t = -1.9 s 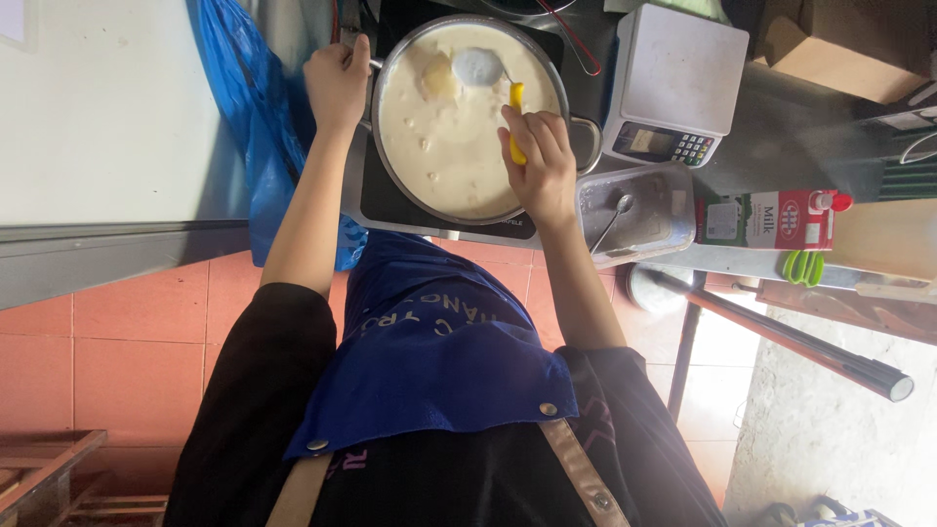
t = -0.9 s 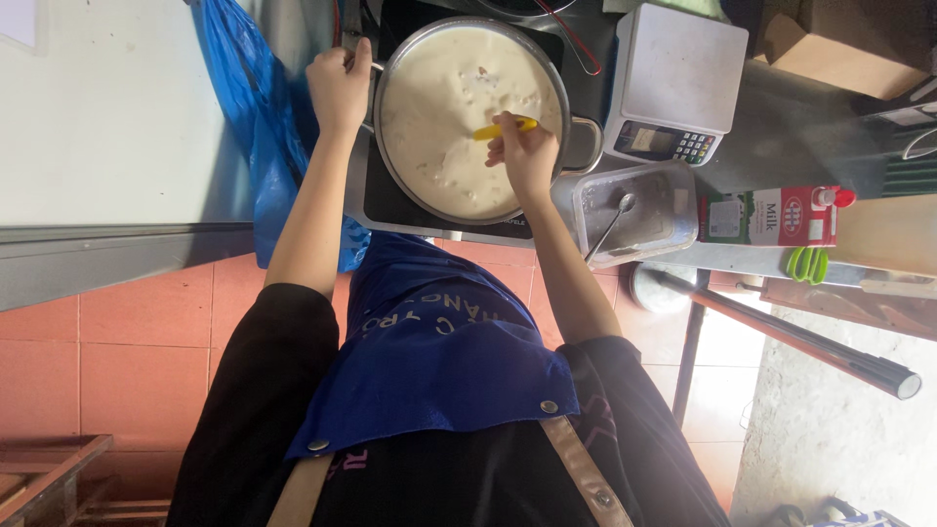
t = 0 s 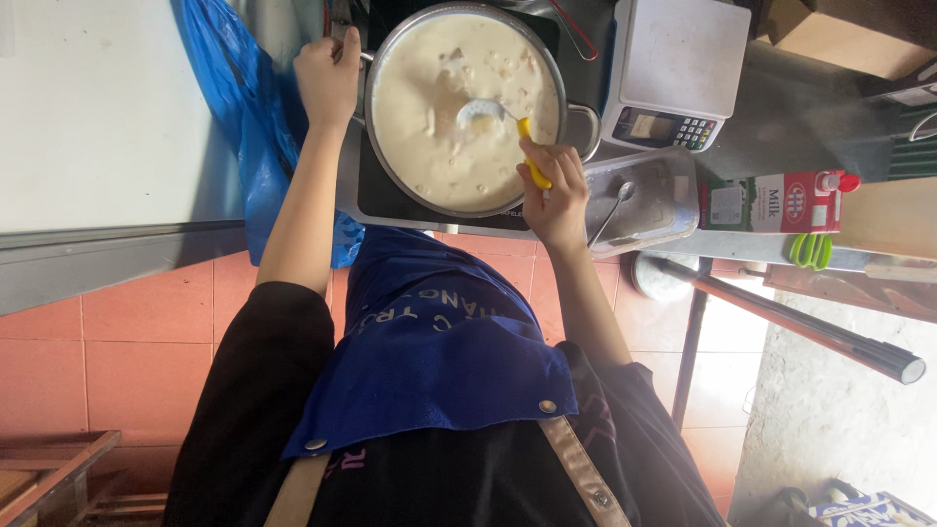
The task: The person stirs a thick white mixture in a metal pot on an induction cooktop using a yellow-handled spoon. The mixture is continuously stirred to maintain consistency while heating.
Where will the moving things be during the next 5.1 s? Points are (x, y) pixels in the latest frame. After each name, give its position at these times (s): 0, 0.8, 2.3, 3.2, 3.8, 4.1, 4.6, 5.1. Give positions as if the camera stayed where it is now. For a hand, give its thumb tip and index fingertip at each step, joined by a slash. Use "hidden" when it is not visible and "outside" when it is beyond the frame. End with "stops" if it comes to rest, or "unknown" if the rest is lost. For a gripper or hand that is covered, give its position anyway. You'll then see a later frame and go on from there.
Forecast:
yellow-handled metal spoon: (523, 126) (509, 134) (486, 84) (493, 92) (482, 97) (480, 99) (480, 123) (465, 138)
right hand: (525, 164)/(527, 143) (520, 113)/(516, 122) (508, 79)/(506, 75) (503, 77)/(501, 78) (492, 87)/(490, 87) (489, 95)/(490, 95) (483, 102)/(484, 102) (481, 123)/(482, 126)

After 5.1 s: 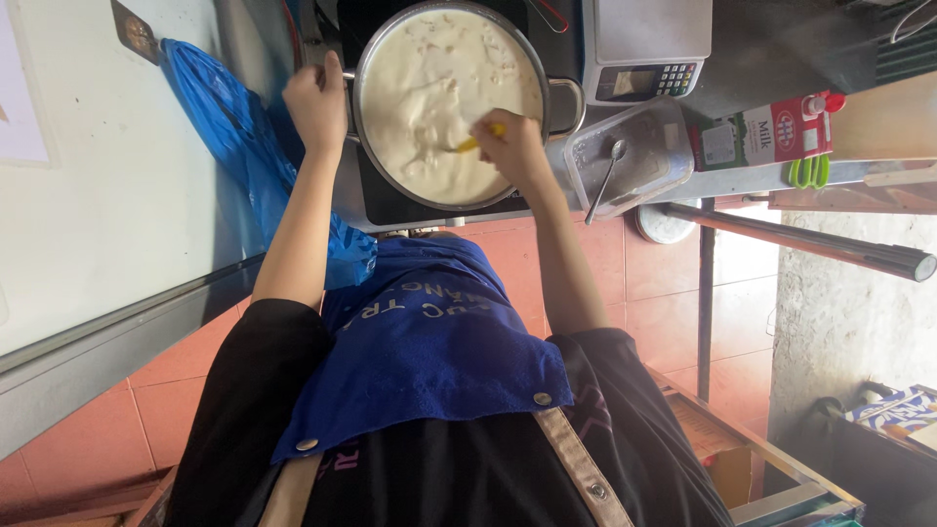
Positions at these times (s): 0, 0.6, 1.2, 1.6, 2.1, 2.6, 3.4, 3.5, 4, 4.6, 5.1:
yellow-handled metal spoon: (464, 145) (529, 109) (516, 70) (470, 82) (456, 88) (459, 83) (465, 101) (445, 105) (459, 123) (526, 139) (511, 118)
left hand: (333, 55)/(336, 92) (335, 57)/(332, 96) (332, 59)/(336, 90) (332, 58)/(335, 86) (330, 59)/(336, 93) (328, 58)/(329, 91) (318, 61)/(317, 92) stops
right hand: (478, 128)/(479, 130) (545, 105)/(547, 106) (529, 61)/(528, 57) (487, 68)/(485, 68) (476, 80)/(474, 75) (472, 81)/(471, 79) (472, 83)/(470, 84) (462, 93)/(461, 91) (470, 113)/(471, 114) (532, 120)/(531, 119) (522, 95)/(522, 95)

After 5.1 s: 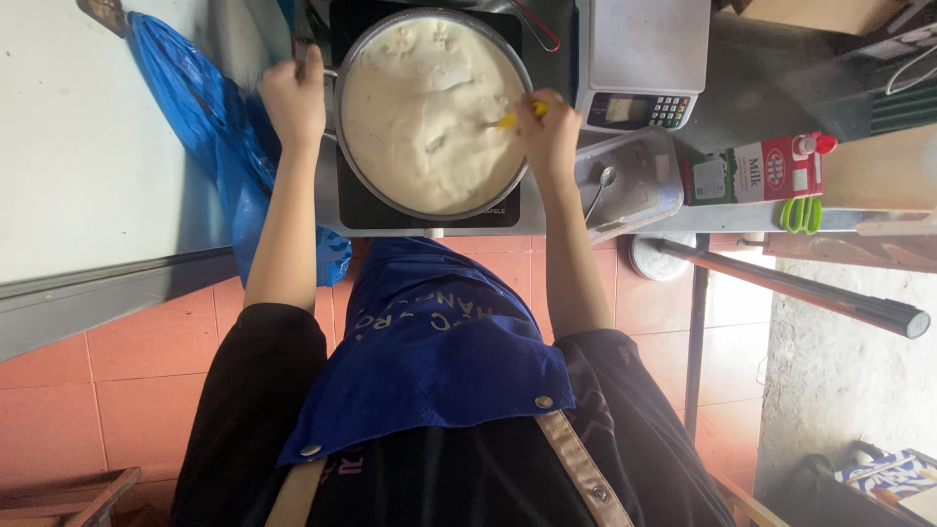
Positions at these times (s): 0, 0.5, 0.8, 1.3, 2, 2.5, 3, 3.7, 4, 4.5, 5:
yellow-handled metal spoon: (504, 120) (468, 94) (457, 87) (472, 107) (470, 131) (477, 109) (457, 141) (480, 125) (471, 126) (502, 120) (511, 107)
right hand: (515, 98)/(516, 99) (490, 84)/(491, 83) (478, 83)/(475, 78) (475, 92)/(474, 90) (489, 113)/(484, 116) (478, 117)/(481, 107) (466, 124)/(465, 125) (497, 119)/(495, 117) (492, 119)/(493, 114) (514, 107)/(515, 110) (520, 87)/(519, 87)

